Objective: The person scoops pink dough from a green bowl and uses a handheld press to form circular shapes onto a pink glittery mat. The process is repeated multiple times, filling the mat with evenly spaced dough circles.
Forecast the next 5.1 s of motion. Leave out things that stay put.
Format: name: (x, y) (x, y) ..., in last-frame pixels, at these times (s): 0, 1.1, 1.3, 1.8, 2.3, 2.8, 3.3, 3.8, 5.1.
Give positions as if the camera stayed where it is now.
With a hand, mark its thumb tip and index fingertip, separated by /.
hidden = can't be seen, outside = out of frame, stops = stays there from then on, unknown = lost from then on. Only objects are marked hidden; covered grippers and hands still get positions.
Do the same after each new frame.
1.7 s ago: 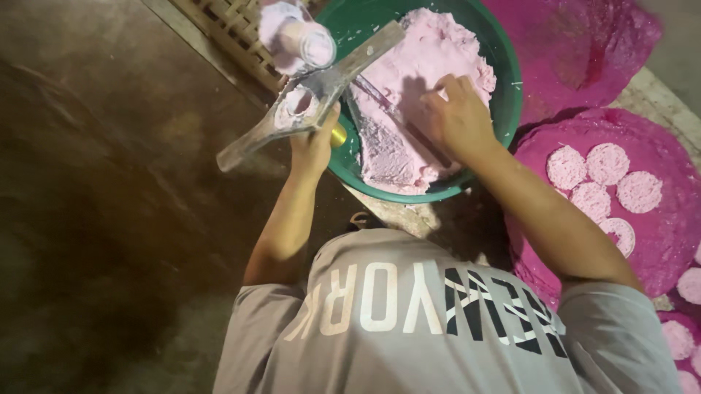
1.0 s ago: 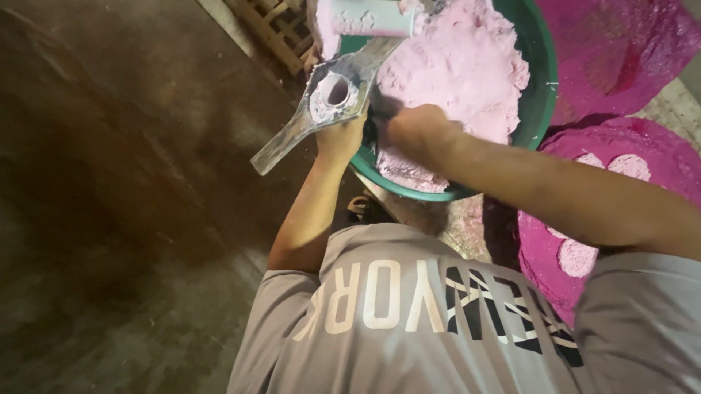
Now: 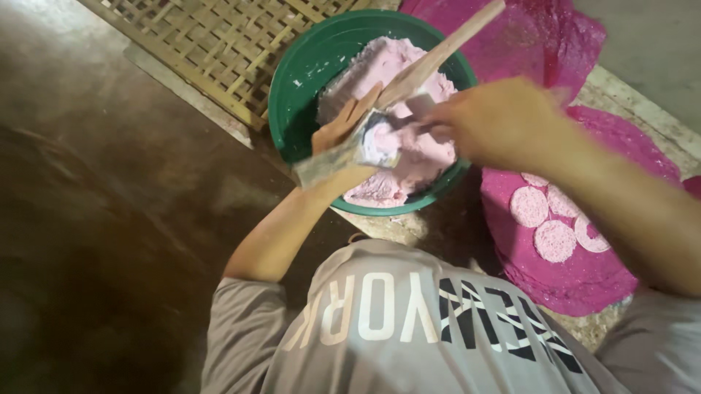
wooden dough press with brass nozzle: (378, 131) (351, 109) (339, 99) (341, 110) (343, 134) (444, 163) (545, 237) (680, 258) (640, 250)
wooden-handled dough knife: (422, 125) (412, 151) (404, 171) (423, 162) (421, 146) (397, 157) (375, 167) stops
left hand: (389, 141)/(385, 117) (362, 113)/(343, 70) (348, 103)/(323, 60) (364, 125)/(350, 92) (346, 146)/(331, 94) (416, 201)/(429, 184) (523, 246)/(536, 241) (662, 255)/(660, 260) (590, 170)/(603, 191)
right hand: (443, 142)/(437, 132) (421, 167)/(412, 138) (429, 183)/(413, 159) (441, 168)/(427, 147) (414, 164)/(408, 151) (557, 137)/(545, 58) (621, 268)/(655, 254) outside outside/(636, 290)

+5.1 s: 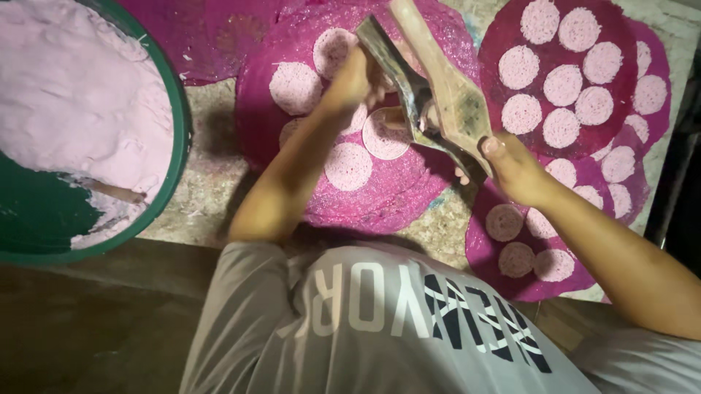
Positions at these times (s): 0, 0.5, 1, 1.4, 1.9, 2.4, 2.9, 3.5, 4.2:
wooden dough press with brass nozzle: (444, 109) (470, 111) (500, 139) (501, 142) (503, 145) (501, 144) (506, 144) (516, 146) (536, 142)
thin ring mold: (387, 132) (387, 132) (387, 132) (387, 132) (387, 132) (374, 129) (374, 127) (402, 98) (317, 161)
left hand: (365, 31)/(394, 47) (373, 142)/(376, 118) (364, 159)/(374, 136) (364, 149)/(375, 128) (360, 155)/(376, 131) (375, 154)/(367, 97) (383, 158)/(365, 87) (406, 133)/(390, 52) (293, 196)/(252, 180)
right hand: (492, 140)/(456, 150) (509, 160)/(476, 147) (527, 201)/(483, 156) (525, 205)/(482, 162) (522, 208)/(487, 168) (521, 206)/(489, 175) (523, 206)/(487, 165) (528, 210)/(502, 170) (506, 209)/(496, 197)

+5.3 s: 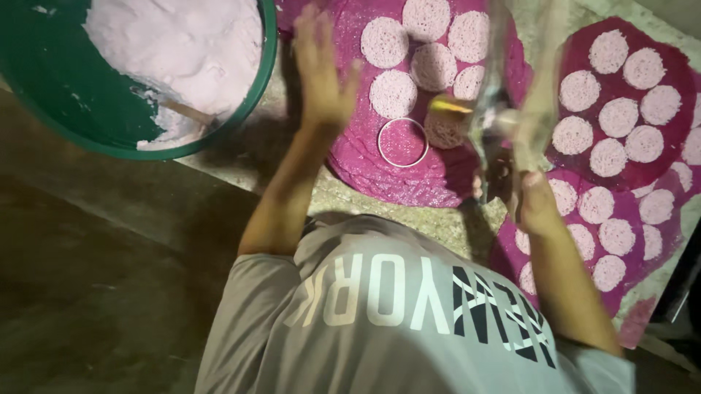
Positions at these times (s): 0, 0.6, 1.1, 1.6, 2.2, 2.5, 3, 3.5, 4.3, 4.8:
wooden dough press with brass nozzle: (504, 118) (428, 115) (429, 111) (406, 113) (426, 104) (426, 101) (482, 91) (538, 145) (516, 144) (492, 134)
thin ring mold: (402, 142) (402, 142) (402, 142) (402, 142) (402, 142) (402, 142) (402, 142) (398, 143) (368, 134) (301, 165)
left hand: (354, 59)/(323, 18) (318, 41)/(343, 54) (335, 50)/(349, 63) (316, 45)/(329, 59) (333, 34)/(348, 47) (346, 54)/(382, 58) (371, 153)/(386, 123) (403, 176)/(371, 113) (380, 165)/(332, 107) (320, 183)/(278, 136)
right hand: (529, 174)/(491, 144) (468, 121)/(479, 169) (459, 120)/(479, 154) (438, 128)/(445, 153) (454, 116)/(466, 146) (461, 121)/(450, 131) (510, 136)/(480, 137) (556, 194)/(517, 165) (544, 190)/(497, 174) (529, 167)/(481, 175)

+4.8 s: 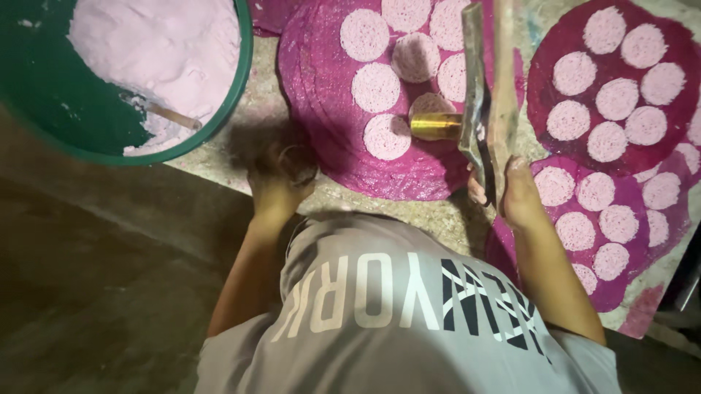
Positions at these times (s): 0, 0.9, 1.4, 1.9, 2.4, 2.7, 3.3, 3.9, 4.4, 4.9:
wooden dough press with brass nozzle: (485, 126) (436, 81) (472, 85) (468, 360) (480, 344) (416, 235) (427, 168) (416, 154) (335, 110) (315, 102)
thin ring mold: (298, 165) (344, 181) stops
left hand: (318, 182)/(274, 138) outside/(393, 23) (400, 82)/(389, 64) (494, 382)/(516, 355) (421, 317)/(452, 290) (375, 257)/(415, 240) (388, 205)/(403, 179) (384, 196)/(397, 178) (338, 150)/(348, 135) (332, 134)/(328, 113)
right hand: (523, 157)/(476, 168) (468, 94)/(477, 119) (495, 121)/(480, 123) (527, 365)/(569, 323) outside/(590, 378) (611, 205)/(605, 215) (536, 227)/(519, 260) (500, 214)/(498, 220) (426, 163)/(447, 119) (428, 160)/(429, 139)

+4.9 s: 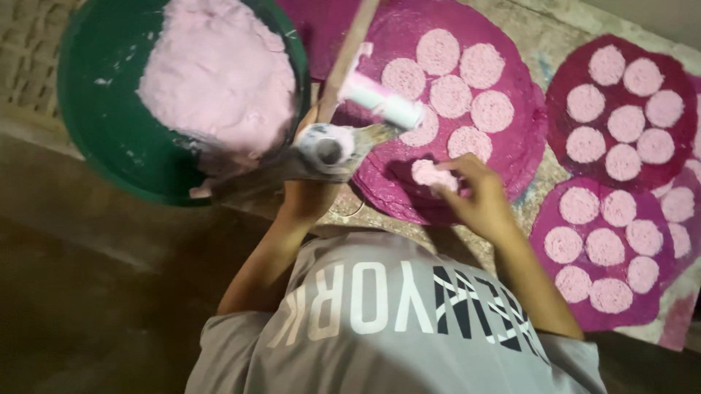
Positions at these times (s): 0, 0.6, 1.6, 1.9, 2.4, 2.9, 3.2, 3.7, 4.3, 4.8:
wooden dough press with brass nozzle: (329, 140) (238, 155) (170, 188) (129, 161) (80, 128) (122, 100) (150, 86) (163, 86) (208, 126) (189, 120)
wooden-handled dough knife: hidden hidden (229, 66) (247, 69) (290, 126) (276, 150) (272, 118) (305, 83) (253, 140) (250, 125)
small lump of pink dough: (434, 174) (233, 149) (121, 192) (86, 177) (80, 128) (129, 89) hidden hidden hidden hidden
left hand: (345, 168)/(340, 149) (264, 159)/(247, 143) (176, 234)/(174, 209) (169, 203)/(166, 172) (134, 119)/(95, 100) (144, 94)/(79, 59) (170, 99)/(109, 54) (137, 88)/(79, 37) (228, 149)/(199, 102) (202, 133)/(166, 75)
right hand: (434, 187)/(434, 168) (363, 144)/(328, 127) (303, 77)/(242, 48) (296, 90)/(256, 62) (307, 138)/(272, 109) (287, 157)/(249, 132) (283, 141)/(259, 106) (317, 102)/(283, 78) (282, 145)/(253, 129) (278, 151)/(266, 137)

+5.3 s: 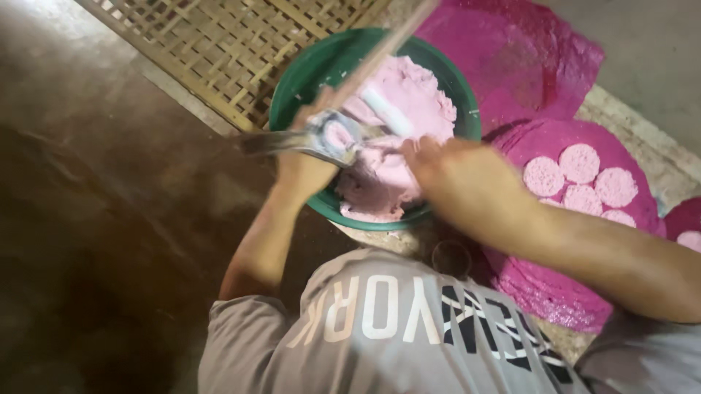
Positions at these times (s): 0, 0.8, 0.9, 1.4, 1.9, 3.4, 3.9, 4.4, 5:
wooden dough press with brass nozzle: (337, 131) (473, 205) (494, 225) (539, 256) (682, 282) (606, 286) (578, 251) (586, 241) (589, 245)
wooden-handled dough knife: (403, 143) (382, 168) (380, 171) (368, 184) stops
thin ring mold: (451, 258) (451, 258) (448, 257) (436, 252) (426, 248) (563, 257) stops
left hand: (346, 135)/(333, 89) (450, 225)/(470, 198) (468, 229)/(484, 209) (504, 260)/(513, 241) (416, 233)/(411, 229) (554, 184)/(599, 194) (511, 174)/(517, 186) (520, 171)/(529, 183) (525, 171)/(531, 183)
right hand: (442, 172)/(433, 152) (590, 212)/(658, 173) (571, 253)/(629, 236) (561, 340)/(557, 260) (624, 339)/(627, 294) (666, 317)/(603, 334) (620, 273)/(610, 317) (615, 265)/(617, 291) (616, 264)/(621, 303)

